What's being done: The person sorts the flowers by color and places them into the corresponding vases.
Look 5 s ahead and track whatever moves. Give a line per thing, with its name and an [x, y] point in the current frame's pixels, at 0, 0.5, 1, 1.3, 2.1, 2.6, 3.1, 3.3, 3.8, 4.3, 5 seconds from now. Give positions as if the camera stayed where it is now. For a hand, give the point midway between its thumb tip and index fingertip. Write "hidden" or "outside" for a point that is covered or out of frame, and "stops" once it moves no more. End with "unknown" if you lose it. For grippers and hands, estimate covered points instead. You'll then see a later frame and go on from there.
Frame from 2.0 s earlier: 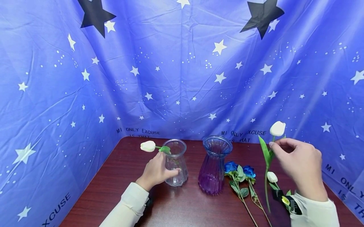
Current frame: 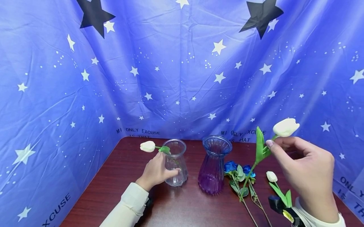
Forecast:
white tulip with green leaves: [262, 153] [254, 151] [245, 148] [244, 146] [245, 140] [244, 140] [236, 142] [231, 143] [224, 145] [214, 149] [201, 150]
right hand: [276, 144] [270, 145] [260, 147] [262, 146] [263, 144] [260, 145] [251, 148] [246, 149] [238, 151] [226, 156] [209, 158]

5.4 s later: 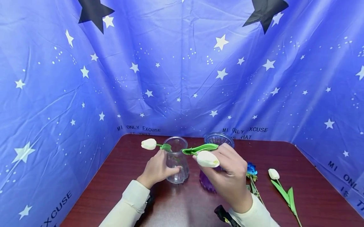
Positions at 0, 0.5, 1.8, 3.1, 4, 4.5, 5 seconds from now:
white tulip with green leaves: [196, 151] [186, 152] [176, 153] [169, 151] [168, 145] stops
right hand: [203, 160] [194, 160] [180, 155] [177, 154] [174, 155] [175, 156] [177, 156]

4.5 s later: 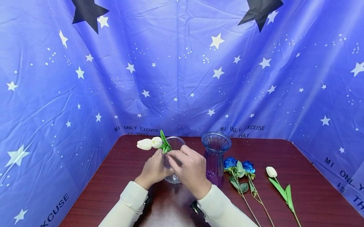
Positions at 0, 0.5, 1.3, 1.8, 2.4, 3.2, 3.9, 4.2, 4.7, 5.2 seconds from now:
right hand: [173, 155] [175, 155] [181, 155] [188, 160] [200, 165] [222, 168] [248, 168] [257, 170] [270, 171] [277, 173]

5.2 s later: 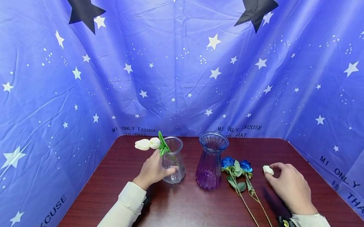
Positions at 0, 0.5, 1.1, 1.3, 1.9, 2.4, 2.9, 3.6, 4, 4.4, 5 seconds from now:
white tulip with green leaves: [268, 170] [268, 170] [272, 180] [272, 180] [272, 182] [272, 182] [272, 182] [271, 186] [271, 185] [272, 183] [275, 177]
right hand: [273, 171] [276, 175] [275, 180] [275, 181] [278, 185] [279, 186] [277, 186] [279, 187] [279, 184] [279, 179] [282, 172]

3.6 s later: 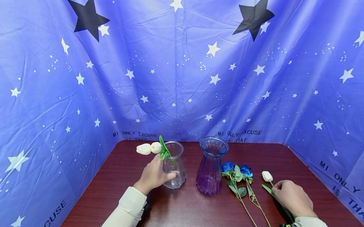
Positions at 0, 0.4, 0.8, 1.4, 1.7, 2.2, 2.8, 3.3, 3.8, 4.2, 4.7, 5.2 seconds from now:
white tulip with green leaves: [272, 190] [271, 190] [272, 187] [276, 181] [275, 179] [275, 175] [275, 167] [275, 165] [271, 165] [265, 161] [261, 157] [255, 151]
right hand: [280, 191] [280, 189] [279, 183] [282, 176] [281, 172] [279, 166] [277, 156] [278, 150] [276, 147] [274, 145] [273, 144] [271, 142]

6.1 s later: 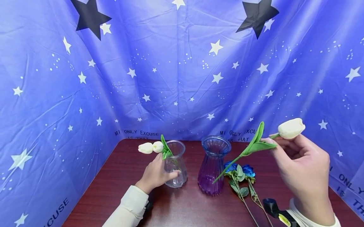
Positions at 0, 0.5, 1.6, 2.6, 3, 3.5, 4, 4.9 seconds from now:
white tulip with green leaves: [254, 147] [251, 146] [239, 139] [217, 147] [210, 148] [201, 154] [193, 159] [182, 163]
right hand: [274, 139] [274, 142] [264, 141] [235, 150] [227, 155] [213, 159] [201, 162] [187, 164]

